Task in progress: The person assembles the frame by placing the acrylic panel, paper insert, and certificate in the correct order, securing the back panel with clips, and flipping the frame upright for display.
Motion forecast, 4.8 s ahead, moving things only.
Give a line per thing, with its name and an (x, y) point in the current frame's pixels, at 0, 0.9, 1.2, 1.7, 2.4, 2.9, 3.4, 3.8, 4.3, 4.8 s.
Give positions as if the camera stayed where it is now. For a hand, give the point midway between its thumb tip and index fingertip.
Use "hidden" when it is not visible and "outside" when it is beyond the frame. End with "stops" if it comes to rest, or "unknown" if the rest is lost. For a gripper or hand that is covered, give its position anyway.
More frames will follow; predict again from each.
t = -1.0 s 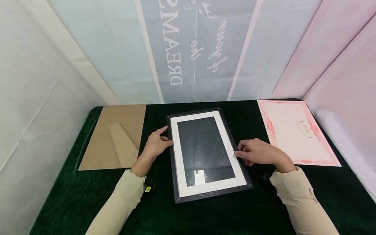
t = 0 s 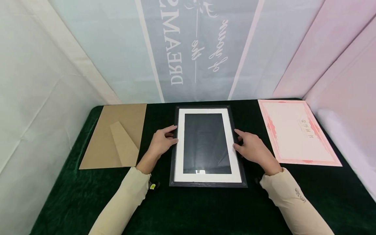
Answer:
pink-bordered certificate: (296, 131) (296, 131) (296, 131) (296, 131) (297, 132) (294, 131) (296, 124) (288, 121) (274, 126) (268, 123)
right hand: (239, 137) (249, 133) (295, 127) (325, 142) (338, 143) (333, 134) (340, 122) (324, 118) (291, 126) (286, 124)

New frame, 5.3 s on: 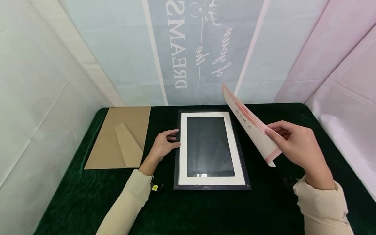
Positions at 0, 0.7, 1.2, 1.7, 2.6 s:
pink-bordered certificate: (253, 128) (241, 131) (225, 131) (211, 138) hidden
left hand: (181, 138) (181, 137) (183, 129) (189, 131) unknown
right hand: (271, 131) (250, 140) (233, 152) (214, 166) unknown

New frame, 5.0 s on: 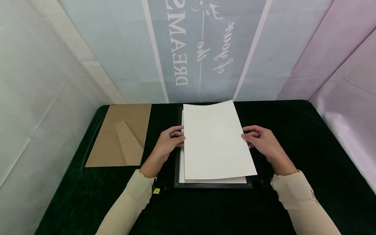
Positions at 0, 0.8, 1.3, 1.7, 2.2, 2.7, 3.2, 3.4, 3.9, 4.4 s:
left hand: (187, 133) (185, 134) (183, 133) (182, 132) (188, 138) (192, 148) (194, 152) (194, 155) (194, 157) (165, 128)
right hand: (246, 133) (242, 138) (242, 139) (241, 140) (240, 141) (240, 144) (229, 150) stops

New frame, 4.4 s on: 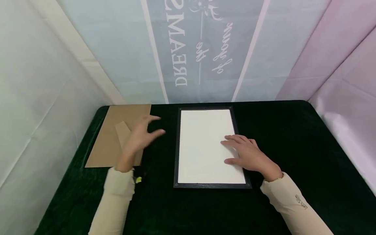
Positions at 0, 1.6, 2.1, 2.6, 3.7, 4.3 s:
brown backing board with stand: (122, 135) (122, 135) (123, 135) (122, 134) (148, 132) (174, 134)
left hand: (164, 128) (104, 140) (101, 137) (98, 137) (121, 136) (147, 136)
right hand: (226, 152) (148, 143) (146, 143) (150, 140) (173, 134) (201, 137)

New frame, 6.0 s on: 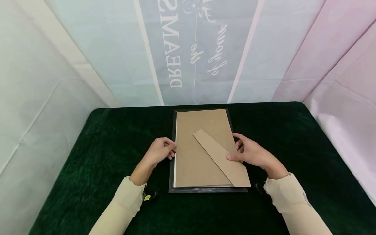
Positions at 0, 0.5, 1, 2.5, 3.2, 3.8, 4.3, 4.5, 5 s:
left hand: (178, 147) (177, 145) (177, 143) (182, 145) (182, 140) (177, 134) (178, 137) (179, 140) (181, 140)
right hand: (233, 145) (232, 146) (232, 146) (227, 156) (228, 148) (227, 146) (231, 141) stops

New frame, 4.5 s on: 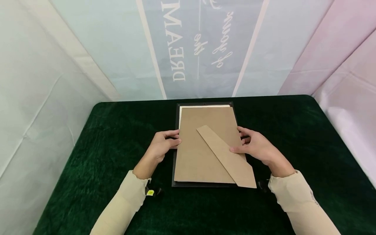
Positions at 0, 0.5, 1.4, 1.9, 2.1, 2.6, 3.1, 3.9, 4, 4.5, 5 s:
right hand: (237, 138) (236, 135) (236, 137) (239, 131) (241, 130) (240, 133) (237, 132) (235, 134) (235, 135) (235, 135) (236, 132)

